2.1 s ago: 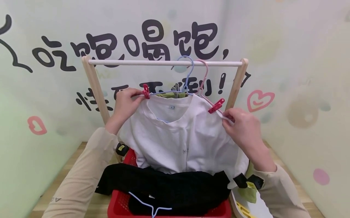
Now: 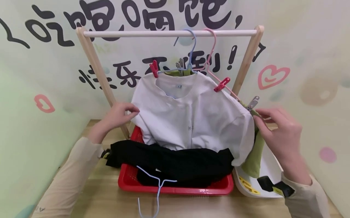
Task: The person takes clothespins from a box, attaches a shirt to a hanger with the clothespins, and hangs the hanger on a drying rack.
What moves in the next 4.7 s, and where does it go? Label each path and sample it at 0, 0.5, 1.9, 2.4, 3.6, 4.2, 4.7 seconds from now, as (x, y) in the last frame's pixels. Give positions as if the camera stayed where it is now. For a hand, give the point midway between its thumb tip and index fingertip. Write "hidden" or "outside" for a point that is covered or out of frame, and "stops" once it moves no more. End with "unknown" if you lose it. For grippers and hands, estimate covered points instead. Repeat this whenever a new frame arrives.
yellow clothespin: (251, 190) (251, 190) (248, 190) (248, 189) (265, 166) (282, 176) (292, 190)
left hand: (137, 112) (131, 139) (127, 162) (129, 164) (129, 140) (130, 136) (129, 136)
right hand: (255, 113) (269, 133) (252, 192) (251, 190) (261, 166) (276, 174) (285, 189)

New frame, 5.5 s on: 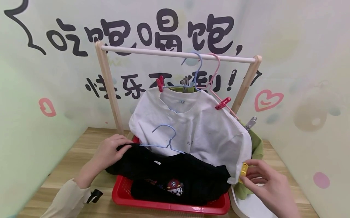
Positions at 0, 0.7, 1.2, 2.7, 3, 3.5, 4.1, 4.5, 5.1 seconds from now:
yellow clothespin: (243, 173) (197, 159) (168, 156) (133, 146) stops
right hand: (241, 173) (196, 159) (166, 156) (132, 144) (131, 143) (132, 144) (131, 144) (150, 155) (206, 160)

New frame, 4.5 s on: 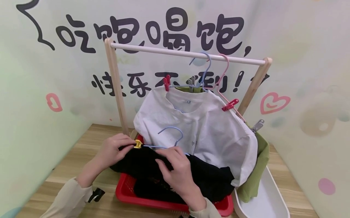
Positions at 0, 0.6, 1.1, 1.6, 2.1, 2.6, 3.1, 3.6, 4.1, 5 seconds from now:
yellow clothespin: hidden hidden hidden hidden hidden (241, 193) (246, 188) (247, 185) (248, 179) (236, 169)
right hand: (156, 154) (212, 161) (242, 176) (246, 182) (236, 190) (237, 195) (245, 188) (246, 184) (248, 178) (238, 167)

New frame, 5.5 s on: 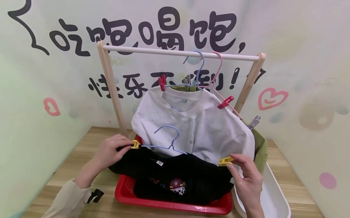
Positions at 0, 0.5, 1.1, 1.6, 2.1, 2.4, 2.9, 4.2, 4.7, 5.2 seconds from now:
black cartoon T-shirt on blue hanger: (173, 177) (173, 178) (173, 177) (173, 177) (173, 178) (173, 178) (173, 175) (174, 165) (176, 153) (179, 144)
yellow clothespin: (135, 144) (135, 145) (135, 144) (134, 145) (134, 145) (135, 144) (135, 138) (138, 114) (144, 96) (149, 83)
yellow clothespin: (226, 161) (211, 157) (202, 157) (199, 158) (199, 157) (200, 157) (202, 149) (210, 126) (216, 110) (220, 97)
left hand: (132, 145) (132, 146) (132, 146) (131, 146) (131, 146) (132, 145) (130, 141) (135, 119) (141, 100) (146, 88)
right hand: (228, 160) (214, 156) (205, 155) (200, 156) (203, 157) (205, 164) (206, 155) (217, 138) (223, 121) (226, 107)

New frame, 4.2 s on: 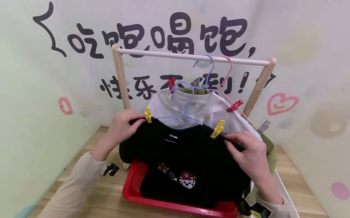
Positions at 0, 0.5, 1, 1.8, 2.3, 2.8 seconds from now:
black cartoon T-shirt on blue hanger: (182, 166) (184, 154) (187, 146) (187, 138) (185, 143) (184, 146)
yellow clothespin: (148, 114) (154, 97) (160, 85) (160, 76) (158, 85) (158, 88)
yellow clothespin: (218, 129) (225, 113) (229, 100) (227, 88) (222, 94) (220, 98)
left hand: (144, 119) (151, 102) (156, 90) (157, 80) (155, 89) (155, 92)
right hand: (225, 140) (231, 124) (235, 111) (234, 98) (230, 104) (227, 108)

